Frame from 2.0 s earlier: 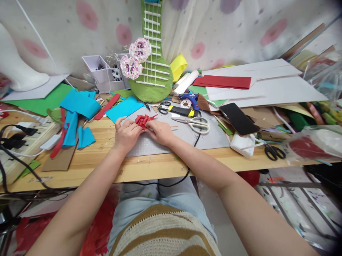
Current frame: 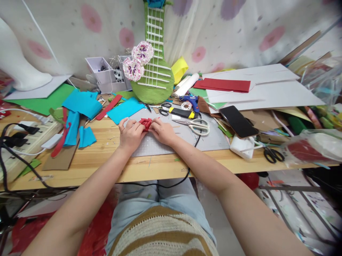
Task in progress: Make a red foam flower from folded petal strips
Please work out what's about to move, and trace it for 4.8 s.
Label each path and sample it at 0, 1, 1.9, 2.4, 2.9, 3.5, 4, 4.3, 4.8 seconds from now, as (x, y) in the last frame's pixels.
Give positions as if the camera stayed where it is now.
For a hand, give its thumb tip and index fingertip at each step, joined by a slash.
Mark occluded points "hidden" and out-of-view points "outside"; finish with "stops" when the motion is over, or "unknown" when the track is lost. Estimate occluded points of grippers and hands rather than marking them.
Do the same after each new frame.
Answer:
red foam flower: (146, 124) (146, 123) (146, 123) (145, 125) (136, 124) (143, 124) (140, 124) (146, 118) (147, 118)
thin wooden stick: hidden hidden hidden hidden (160, 124) (162, 117) (154, 120) (148, 123) (154, 128)
left hand: (148, 130)/(144, 131) (148, 128)/(146, 131) (146, 128)/(143, 129) (145, 128)/(143, 127) (139, 129)/(122, 115) (143, 136)/(146, 110) (129, 114)/(125, 114) (131, 104)/(133, 106) (145, 130)/(141, 120)
right hand: (148, 130)/(150, 129) (148, 130)/(149, 129) (148, 131)/(145, 130) (148, 132)/(145, 130) (162, 123)/(164, 124) (165, 118)/(165, 118) (154, 128)/(157, 122) (151, 128)/(152, 124) (161, 124)/(162, 127)

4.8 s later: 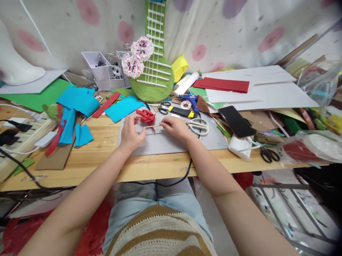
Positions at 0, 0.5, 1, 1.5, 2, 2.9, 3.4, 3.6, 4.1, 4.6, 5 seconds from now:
left hand: (144, 129)/(140, 118) (155, 132)/(155, 132) (149, 132)/(153, 129) (149, 134)/(149, 126) (146, 131)/(149, 128) (146, 130)/(147, 125) stops
right hand: (160, 123)/(161, 126) (158, 127)/(158, 127) (155, 128)/(156, 128) (156, 128)/(154, 129) (158, 130)/(153, 131) (152, 130)/(149, 130) (152, 130)/(149, 130) (151, 129)/(149, 129) stops

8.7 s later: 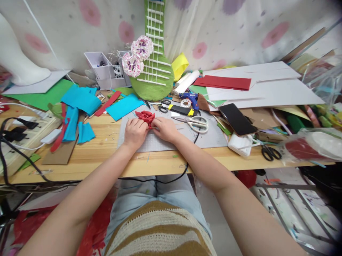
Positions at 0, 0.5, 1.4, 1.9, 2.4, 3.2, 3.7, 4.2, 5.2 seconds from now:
left hand: (150, 126)/(146, 130) (151, 127)/(146, 131) (151, 126)/(147, 128) (150, 125)/(147, 129) (149, 125)/(147, 127) (145, 124)/(144, 126) (146, 125)/(144, 127) (146, 126)/(144, 128) (151, 127)/(144, 122)

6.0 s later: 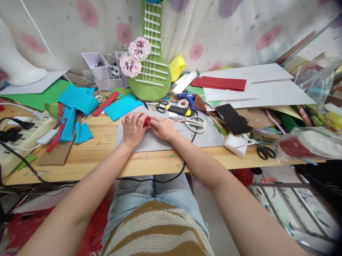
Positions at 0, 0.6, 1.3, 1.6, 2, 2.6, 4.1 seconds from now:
red foam flower: (146, 122) (146, 121) (147, 121) (148, 124) (145, 123) (131, 121) (141, 121)
left hand: (150, 125)/(147, 116) (148, 125)/(145, 116) (149, 125)/(147, 121) (151, 127)/(149, 117) (151, 126)/(154, 122) (121, 118)/(114, 107) (136, 127)/(146, 108)
right hand: (149, 126)/(149, 125) (151, 125)/(150, 123) (152, 123)/(150, 121) (153, 124)/(149, 122) (154, 124)/(154, 123) (164, 117)/(165, 116) (160, 118)/(159, 115)

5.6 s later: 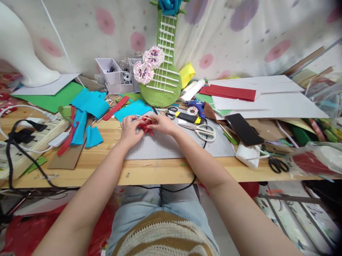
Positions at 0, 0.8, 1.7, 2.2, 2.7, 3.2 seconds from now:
right hand: (148, 127)/(146, 124) (150, 125)/(151, 125) (151, 126)/(150, 125) (151, 126)/(149, 125) (152, 124)/(151, 124) (152, 121)/(151, 123)

